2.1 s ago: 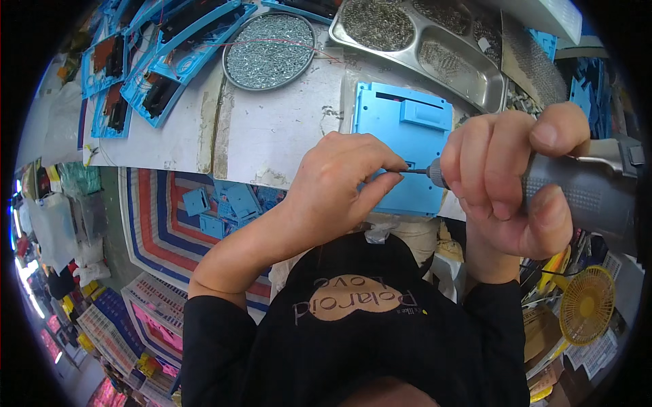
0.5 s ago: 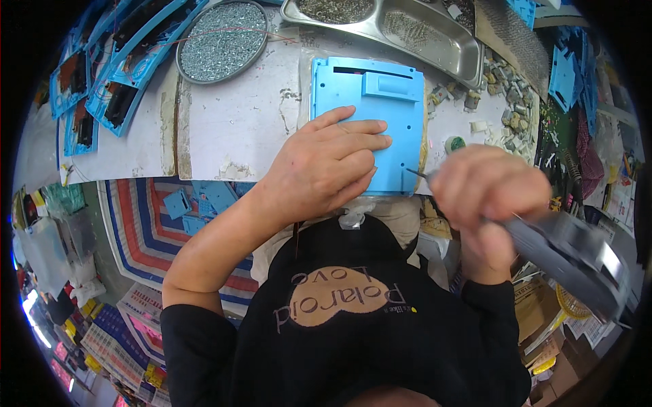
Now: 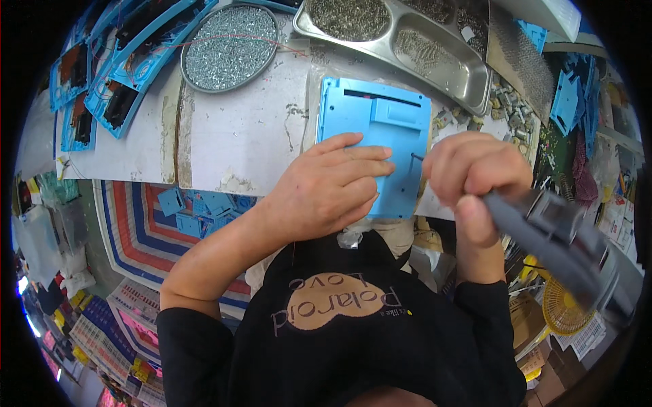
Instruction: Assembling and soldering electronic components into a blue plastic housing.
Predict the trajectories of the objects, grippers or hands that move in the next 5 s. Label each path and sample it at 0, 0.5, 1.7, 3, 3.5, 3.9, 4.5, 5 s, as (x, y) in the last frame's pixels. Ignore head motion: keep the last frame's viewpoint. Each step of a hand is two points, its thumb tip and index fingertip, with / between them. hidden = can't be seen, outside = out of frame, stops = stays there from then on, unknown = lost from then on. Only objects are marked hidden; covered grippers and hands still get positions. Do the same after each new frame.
gray electric screwdriver: (545, 244) (561, 113) (582, 219) (434, 17) (439, 48) (481, 130) (424, 257) (478, 312)
left hand: (371, 193)/(363, 194) (372, 193)/(353, 199) (366, 183)/(373, 175) (241, 56)/(232, 64) (288, 105)/(284, 98) (322, 142)/(320, 136) (237, 57)/(230, 59) (320, 188)/(322, 179)
right hand: (455, 202)/(475, 192) (496, 96)/(501, 83) (532, 289)/(551, 224) (312, 47)/(342, 40) (332, 82)/(342, 63) (413, 191)/(378, 86) (288, 231)/(313, 198) (407, 326)/(403, 241)

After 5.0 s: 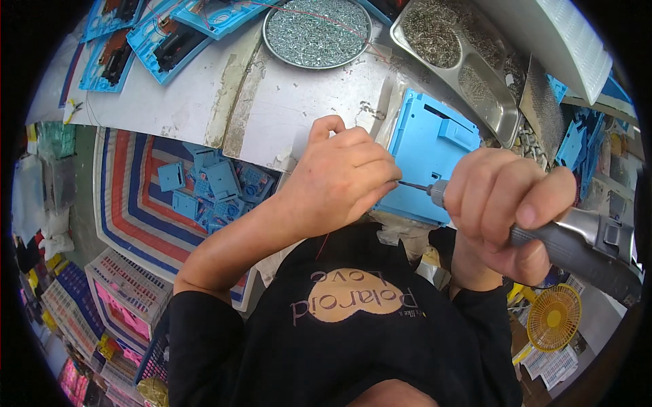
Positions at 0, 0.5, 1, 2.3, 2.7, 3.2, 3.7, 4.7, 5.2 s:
gray electric screwdriver: (570, 244) (512, 297) (586, 285) (592, 164) (587, 143) (621, 228) (619, 188) (617, 151) (612, 136)
closed blue plastic housing: (427, 158) (427, 158) (427, 158) (427, 158) (427, 158) (435, 157) (213, 223) hidden hidden
left hand: (384, 184)/(392, 176) (371, 191)/(408, 172) (407, 192)/(435, 172) (422, 194)/(445, 180) (423, 197)/(444, 182) (409, 161)/(419, 123) (209, 230)/(215, 229) unknown
right hand: (530, 267)/(534, 215) (431, 278)/(445, 246) (547, 293)/(569, 249) (534, 128)/(534, 108) (527, 123)/(519, 91) (604, 210)/(612, 168) (592, 161)/(591, 133) (563, 160)/(590, 142) (569, 234)/(601, 238)

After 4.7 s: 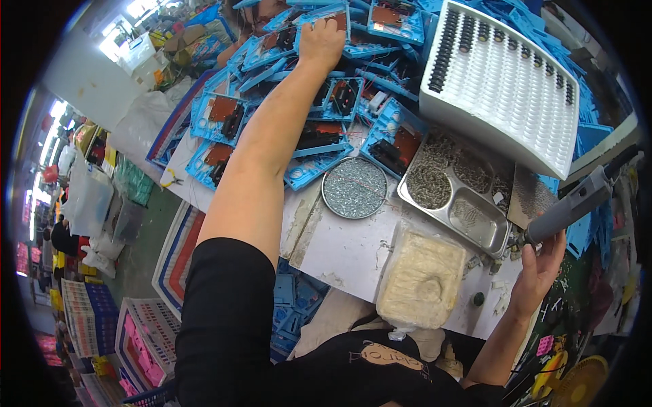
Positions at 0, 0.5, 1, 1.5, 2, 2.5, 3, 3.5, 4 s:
open blue housing with circuit board: (323, 27) (353, 32) (425, 307) (423, 277) stops
left hand: (334, 42)/(336, 33) (325, 49)/(334, 31) (391, 291)/(413, 283) (388, 317)/(406, 303) (403, 337)/(419, 331) (368, 330)/(365, 327) (374, 316)/(379, 309) stops
right hand: (528, 246)/(558, 216) (540, 302)/(578, 290) (474, 265)/(437, 253) (450, 286)/(455, 268) (421, 359)/(412, 348) (387, 321)/(390, 305) (434, 304)/(437, 292) (575, 95)/(570, 93) unknown

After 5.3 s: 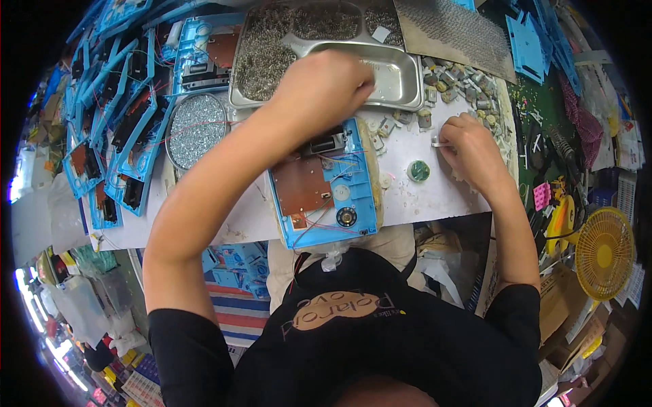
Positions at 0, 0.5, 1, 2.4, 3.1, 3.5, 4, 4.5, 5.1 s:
white plastic lever piece: (441, 142) (474, 152) (473, 155) (416, 207) (354, 192) stops
small silver motor: hidden hidden hidden hidden hidden hidden (471, 96) (429, 166) (480, 144)
left hand: (363, 91)/(357, 87) (364, 58)/(360, 55) (395, 75)/(396, 67) (354, 176)/(350, 166) (328, 186)/(327, 178) (334, 212)/(342, 199) (329, 206)/(338, 197) (419, 177)/(409, 161) (476, 145)/(459, 143)
right hand: (449, 148)/(447, 139) (466, 164)/(472, 153) (459, 165)/(466, 153) (422, 221)/(413, 197) (372, 200)/(362, 183) (370, 205)/(357, 183) (465, 103)/(476, 100) (429, 179)/(431, 155) (474, 160)/(485, 133)

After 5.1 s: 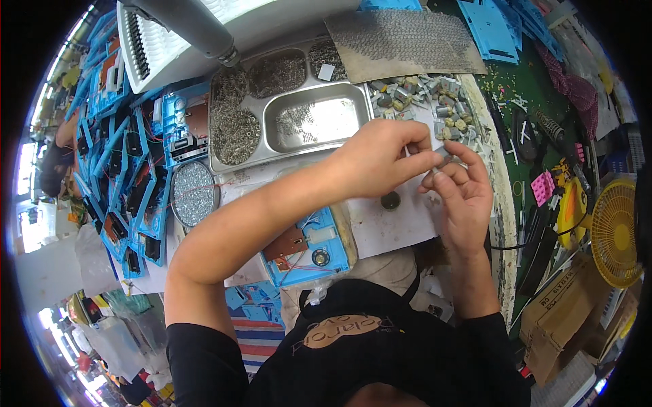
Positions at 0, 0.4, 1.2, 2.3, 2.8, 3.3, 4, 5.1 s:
small silver motor: (443, 158) (447, 165) (401, 194) (337, 252) (334, 256) (332, 269) (340, 262) (359, 233)
left hand: (435, 162)/(419, 163) (391, 60)/(382, 54) (325, 216)/(332, 208) (326, 273)/(313, 250) (323, 272)/(310, 262) (319, 274)/(310, 269) (323, 269)/(318, 263) (311, 222)/(300, 206)
right hand: (439, 177)/(450, 142) (447, 185)/(455, 148) (408, 206)/(393, 186) (344, 263)/(333, 231) (349, 267)/(332, 244) (345, 272)/(329, 267) (351, 265)/(337, 265) (367, 237)/(356, 233)

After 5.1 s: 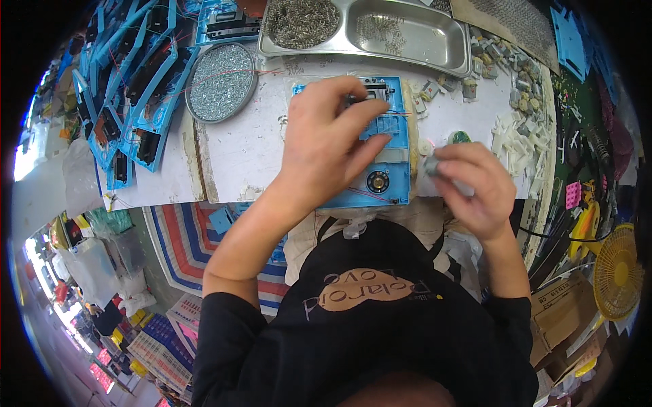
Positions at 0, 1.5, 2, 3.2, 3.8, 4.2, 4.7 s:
small silver motor: (432, 166) (395, 125) hidden (390, 124) stops
left hand: (378, 137)/(379, 112) (360, 174)/(368, 163) (348, 179)/(354, 135) (366, 178)/(374, 157) (369, 128)/(370, 117) (377, 131)/(375, 121) (378, 133)/(375, 127)
right hand: (435, 173)/(439, 163) (402, 133)/(399, 111) (395, 118)/(379, 101) (399, 130)/(403, 121) (410, 133)/(417, 126) (603, 192)/(599, 184) (582, 222)/(586, 218)

